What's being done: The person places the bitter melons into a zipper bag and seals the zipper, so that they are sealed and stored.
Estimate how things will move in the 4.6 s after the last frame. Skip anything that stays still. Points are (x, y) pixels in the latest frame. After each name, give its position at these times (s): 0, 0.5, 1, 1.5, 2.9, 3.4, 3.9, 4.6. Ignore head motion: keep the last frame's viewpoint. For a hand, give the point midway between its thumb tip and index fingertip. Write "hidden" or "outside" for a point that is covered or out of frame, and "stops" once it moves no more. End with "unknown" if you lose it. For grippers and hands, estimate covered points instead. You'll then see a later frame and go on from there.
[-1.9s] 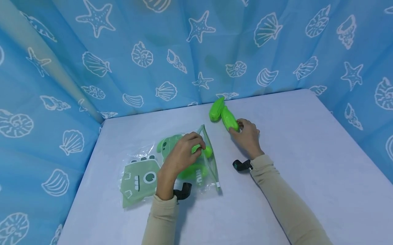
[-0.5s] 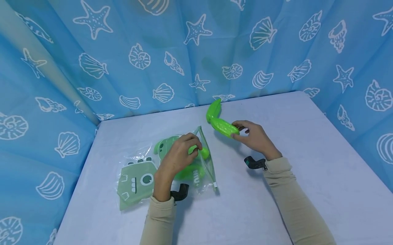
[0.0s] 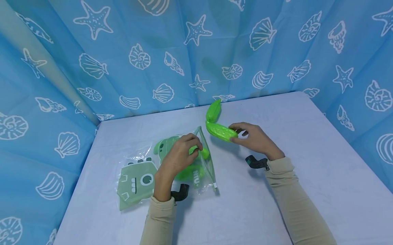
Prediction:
green toy bitter melon: (222, 132) (220, 139) (220, 141) (219, 144) (201, 149) (196, 148) stops
right hand: (231, 133) (231, 138) (230, 140) (229, 141) (208, 147) (206, 144) (203, 145) (216, 124)

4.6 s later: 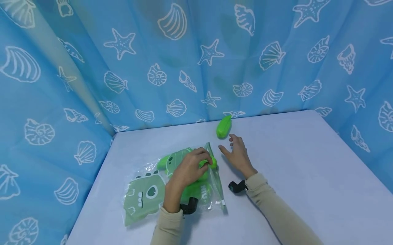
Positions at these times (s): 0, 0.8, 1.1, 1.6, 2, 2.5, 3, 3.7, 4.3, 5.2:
green toy bitter melon: (224, 127) (223, 126) (225, 126) (229, 127) (229, 131) (235, 142) (235, 153) (228, 161) (216, 166) (207, 167)
right hand: (226, 139) (224, 130) (227, 129) (234, 129) (236, 133) (245, 142) (247, 150) (239, 157) (226, 162) (216, 165)

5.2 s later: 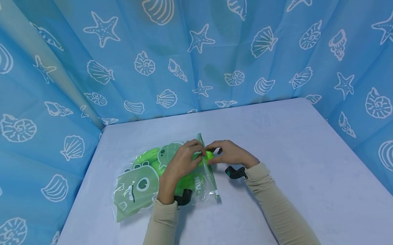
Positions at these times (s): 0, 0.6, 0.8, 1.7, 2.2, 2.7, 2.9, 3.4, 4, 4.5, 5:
clear zipper bag with green dinosaur print: (165, 178) (166, 177) (166, 176) (164, 176) (173, 173) (184, 174) (190, 176) (200, 176) (215, 150) (223, 144) (210, 144)
green toy bitter melon: (200, 157) (198, 158) (198, 159) (196, 164) (208, 166) (218, 174) (219, 180) (215, 181) (217, 159) hidden hidden
left hand: (207, 154) (207, 154) (207, 155) (205, 154) (206, 150) (199, 151) (195, 152) (186, 148) (177, 159) (186, 142) (157, 128)
right hand: (208, 155) (206, 156) (205, 158) (213, 144) (218, 135) (220, 139) (222, 145) (226, 139) (256, 117) (273, 110) (268, 105)

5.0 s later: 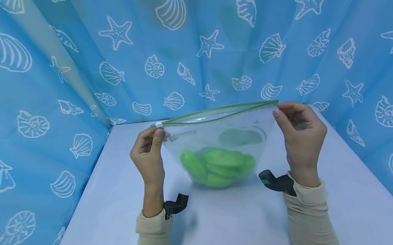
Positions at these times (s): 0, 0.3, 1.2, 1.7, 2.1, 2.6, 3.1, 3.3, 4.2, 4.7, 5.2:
right hand: (277, 109) (257, 111) (171, 130) (173, 132) (182, 130) (197, 126) (209, 124) (214, 123) (234, 118) (245, 119) (254, 119)

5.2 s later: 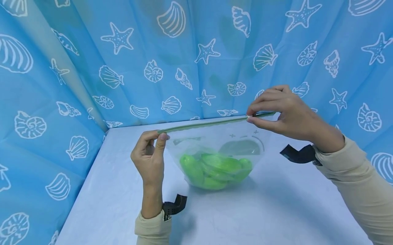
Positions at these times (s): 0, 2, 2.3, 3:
right hand: (250, 122) (242, 161) unknown

